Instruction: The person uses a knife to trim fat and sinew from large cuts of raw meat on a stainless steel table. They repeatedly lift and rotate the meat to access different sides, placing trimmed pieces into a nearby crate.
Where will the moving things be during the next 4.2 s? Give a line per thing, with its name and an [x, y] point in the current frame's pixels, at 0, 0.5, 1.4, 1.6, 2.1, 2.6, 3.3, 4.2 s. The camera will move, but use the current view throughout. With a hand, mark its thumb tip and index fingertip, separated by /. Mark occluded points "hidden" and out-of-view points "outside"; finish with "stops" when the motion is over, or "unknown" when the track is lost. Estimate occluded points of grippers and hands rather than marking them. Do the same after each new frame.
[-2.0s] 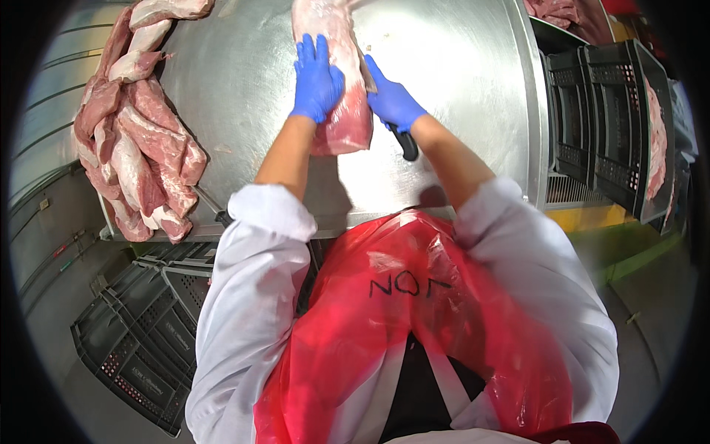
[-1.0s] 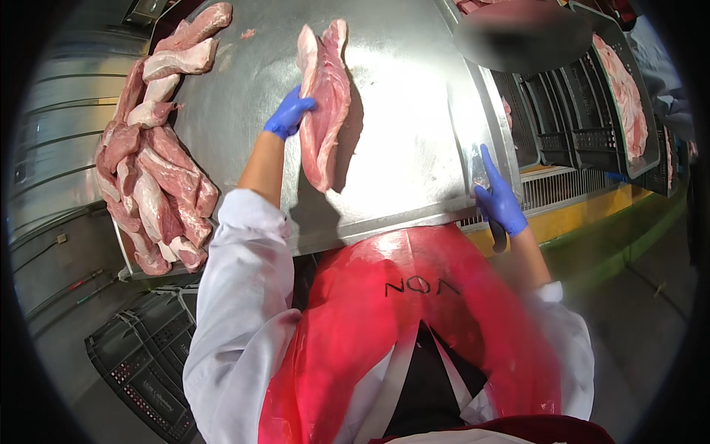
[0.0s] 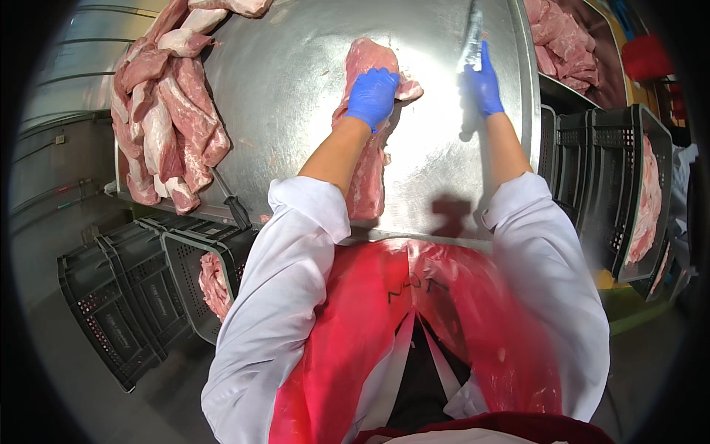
black-handled butcher knife: [475, 53] [377, 105] [350, 145] [368, 190] [359, 228] [464, 181] [514, 211] [520, 169]
long raw pork loin: [366, 131] [359, 132] [359, 132] [359, 132] [359, 132] [359, 132] [363, 114] [411, 125]
ragged strip of meat and sinew: [404, 89] [328, 53] [282, 178] [274, 183] [223, 193] [197, 315] hidden hidden
left hand: [387, 88]/[391, 73] [338, 57]/[342, 47] [328, 173]/[326, 154] [318, 168]/[316, 156] [208, 207]/[200, 190] [156, 295]/[145, 288] [340, 97]/[353, 90] [479, 138]/[476, 109]
right hand: [463, 69]/[481, 46] [390, 104]/[366, 84] [352, 155]/[347, 122] [365, 190]/[346, 163] [371, 233]/[347, 207] [463, 188]/[457, 148] [509, 226]/[525, 193] [507, 183]/[528, 159]

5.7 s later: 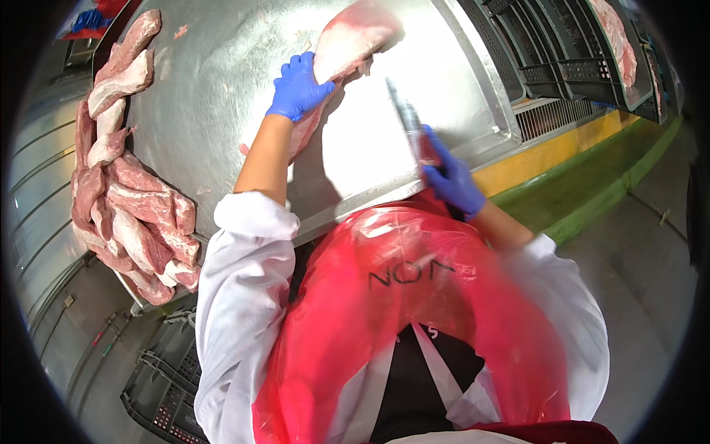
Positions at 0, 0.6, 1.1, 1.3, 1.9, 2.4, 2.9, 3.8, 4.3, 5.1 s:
black-handled butcher knife: [419, 144] [406, 28] [390, 64] [392, 65] [387, 101] [338, 80] [350, 127] [313, 162] [263, 155] [396, 34]
long raw pork loin: [324, 78] [312, 74] [332, 72] [330, 69] [309, 76] stops
thin strip of pork fat: hidden hidden [324, 19] [322, 18] [311, 40] [298, 45] [281, 66] [234, 102] [367, 53] [561, 51]
left hand: [333, 84]/[312, 55] [362, 21]/[361, 21] [343, 12]/[348, 8] [336, 8]/[342, 4] [294, 1]/outside outside outside [101, 27]/[108, 13] unknown
right hand: [428, 158]/[433, 120] [406, 40]/[415, 3] [392, 68]/[380, 34] [394, 78]/[381, 43] [390, 105]/[371, 69] [349, 93]/[327, 63] [353, 129]/[328, 97] [304, 160]/[286, 128] [272, 168]/[258, 133] [390, 48]/[392, 9]

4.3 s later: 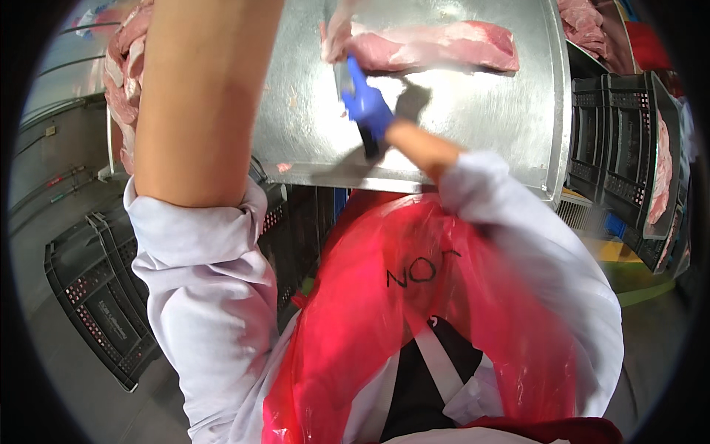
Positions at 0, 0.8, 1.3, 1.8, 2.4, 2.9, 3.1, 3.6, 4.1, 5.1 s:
black-handled butcher knife: [347, 87] [514, 68] [498, 70] [508, 163] [497, 44] [485, 92] [479, 54] [466, 85] [446, 76] [436, 91]
long raw pork loin: [422, 49] [422, 49] [414, 55] [418, 59] [419, 57] [418, 57] [419, 53] [392, 53] stops
thin strip of pork fat: [501, 65] [621, 157] hidden hidden hidden hidden hidden hidden hidden hidden
thin strip of pork fat: hidden hidden hidden hidden hidden [471, 16] [480, 14] [471, 17] [446, 14] [422, 16]
right hand: [348, 103]/[354, 66] [504, 75]/[522, 49] [496, 87]/[509, 62] [507, 163]/[520, 130] [495, 53]/[506, 32] [488, 89]/[490, 53] [477, 63]/[480, 34] [465, 87]/[465, 52] [453, 77]/[449, 49] [433, 86]/[428, 56]

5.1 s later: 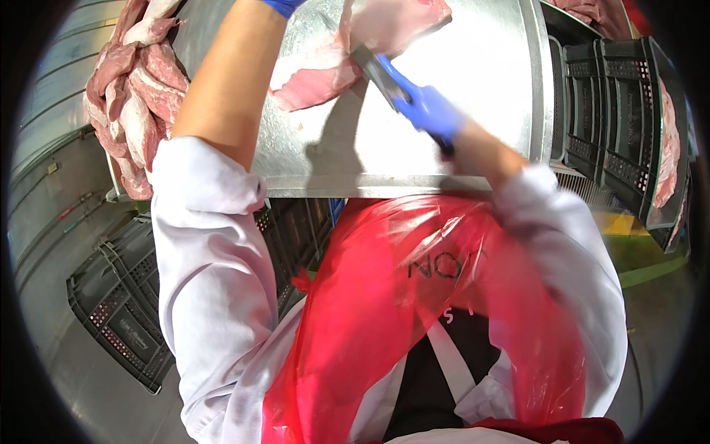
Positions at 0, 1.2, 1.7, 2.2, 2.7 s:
black-handled butcher knife: [390, 89] [306, 93] [263, 76] [281, 161] [526, 125]
thin strip of pork fat: [346, 18] hidden hidden [251, 19] [316, 125]
right hand: [385, 84]/[379, 51] [311, 104]/[306, 67] [270, 101]/[267, 66] [301, 165]/[278, 134] [526, 149]/[531, 121]

